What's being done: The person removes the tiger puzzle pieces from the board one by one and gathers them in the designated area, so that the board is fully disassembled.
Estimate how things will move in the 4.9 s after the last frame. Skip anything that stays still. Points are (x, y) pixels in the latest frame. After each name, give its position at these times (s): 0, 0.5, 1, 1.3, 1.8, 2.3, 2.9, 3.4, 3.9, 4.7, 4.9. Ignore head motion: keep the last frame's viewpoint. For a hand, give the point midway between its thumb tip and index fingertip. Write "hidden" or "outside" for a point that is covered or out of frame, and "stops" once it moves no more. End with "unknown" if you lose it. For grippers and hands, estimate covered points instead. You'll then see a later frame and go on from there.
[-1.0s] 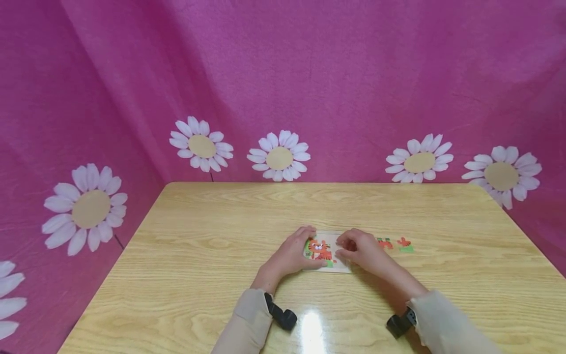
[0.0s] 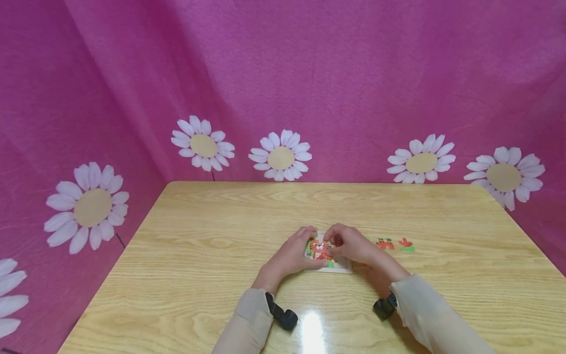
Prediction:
orange tiger face puzzle piece: (325, 250) (326, 250) (326, 249) (327, 249) (334, 249) (344, 250) (356, 253) (368, 257) (377, 259) (390, 262) (392, 262)
right hand: (327, 243) (328, 242) (328, 241) (329, 240) (337, 240) (347, 242) (358, 245) (370, 248) (378, 250) (391, 251) (393, 251)

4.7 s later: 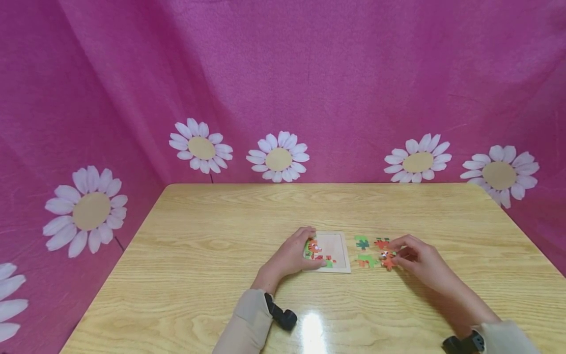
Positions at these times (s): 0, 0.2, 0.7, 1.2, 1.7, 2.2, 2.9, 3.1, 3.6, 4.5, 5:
right hand: (389, 250) (391, 250) (391, 250) (389, 252) (390, 253) (388, 252) (373, 251) (364, 252) (338, 255) (332, 256) (333, 255)

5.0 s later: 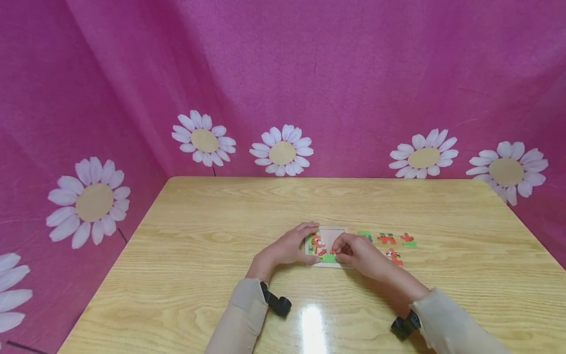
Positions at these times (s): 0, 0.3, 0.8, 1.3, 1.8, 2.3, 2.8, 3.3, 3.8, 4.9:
green puzzle piece with orange paws: (328, 257) (329, 256) (337, 255) (347, 256) (360, 255) (372, 256) (385, 257) (398, 260) (409, 260) (416, 259)
right hand: (336, 250) (337, 249) (344, 248) (355, 247) (366, 247) (378, 248) (391, 249) (403, 250) (412, 251) (421, 250)

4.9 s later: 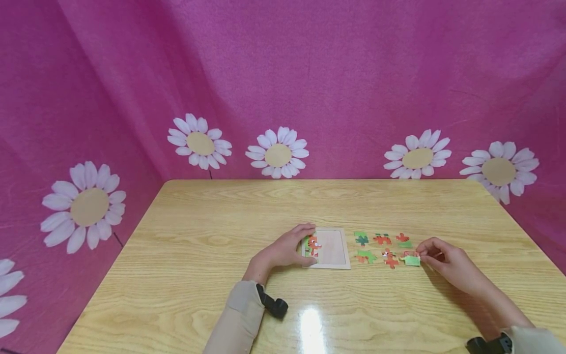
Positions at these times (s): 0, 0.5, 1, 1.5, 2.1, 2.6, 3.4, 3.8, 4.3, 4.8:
right hand: (416, 250) (414, 250) (414, 250) (409, 248) (368, 244) (340, 238) (318, 235) stops

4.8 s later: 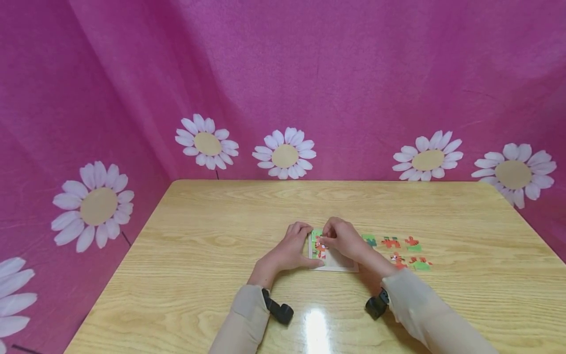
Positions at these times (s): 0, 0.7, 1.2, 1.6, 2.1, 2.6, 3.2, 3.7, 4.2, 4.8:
green corner puzzle piece with orange tab: (317, 235) (317, 234) (317, 234) (320, 235) (327, 237) (335, 243) (347, 250) (359, 260) (372, 271) (375, 275)
right hand: (324, 234) (323, 232) (323, 231) (326, 231) (333, 234) (341, 238) (354, 245) (365, 256) (377, 265) (380, 270)

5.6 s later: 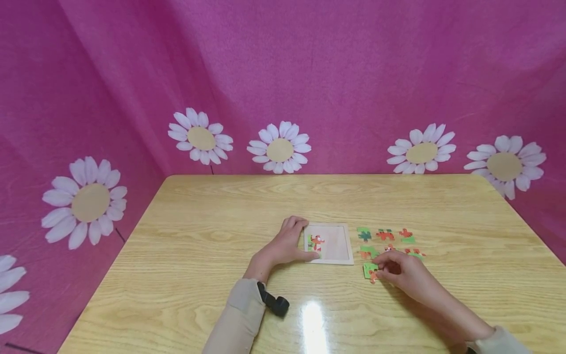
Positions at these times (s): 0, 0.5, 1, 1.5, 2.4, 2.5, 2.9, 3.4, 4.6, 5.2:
green, orange and white puzzle piece: (315, 240) (315, 240) (315, 240) (315, 240) (314, 240) (314, 239) (315, 239) (313, 240) (334, 244) (353, 251)
right hand: (374, 265) (371, 264) (353, 252) (330, 237) (321, 236) (321, 237) (321, 235) (321, 233) (342, 239) (360, 247)

